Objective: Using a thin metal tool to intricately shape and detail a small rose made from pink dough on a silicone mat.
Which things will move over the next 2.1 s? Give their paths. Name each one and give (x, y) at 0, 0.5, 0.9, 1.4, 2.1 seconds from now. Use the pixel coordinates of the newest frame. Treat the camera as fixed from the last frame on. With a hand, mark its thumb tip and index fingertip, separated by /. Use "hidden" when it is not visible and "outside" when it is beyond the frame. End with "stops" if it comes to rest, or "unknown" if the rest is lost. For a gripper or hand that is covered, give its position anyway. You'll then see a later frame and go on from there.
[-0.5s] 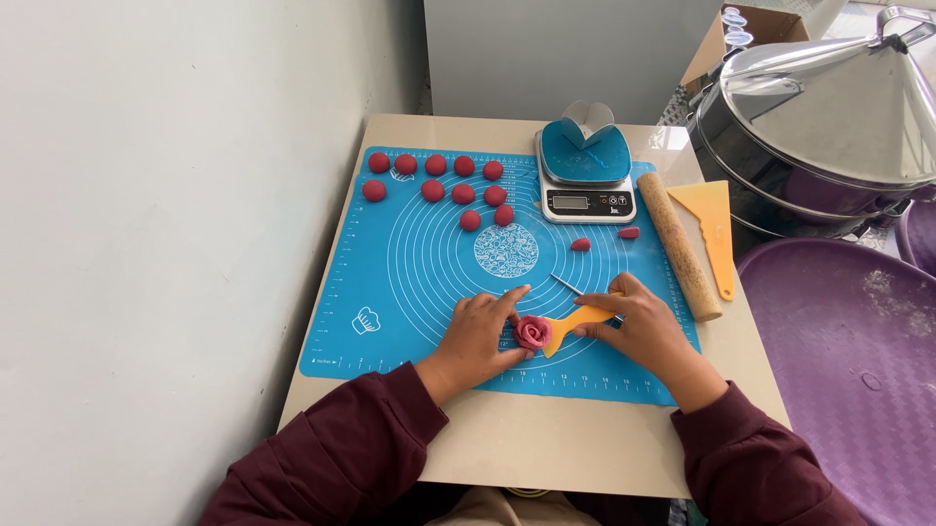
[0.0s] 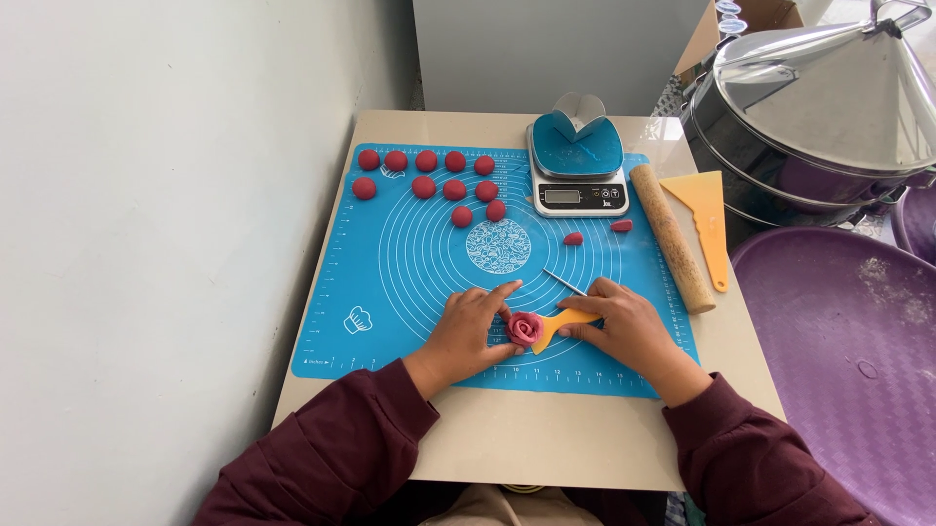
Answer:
left hand: (519, 348)/(520, 287) (523, 348)/(518, 286) (526, 340)/(510, 306) (527, 337)/(516, 307) (527, 341)/(528, 306)
right hand: (559, 329)/(562, 307) (544, 333)/(548, 312) (545, 333)/(556, 315) (545, 333)/(559, 315) (554, 319)/(554, 289)

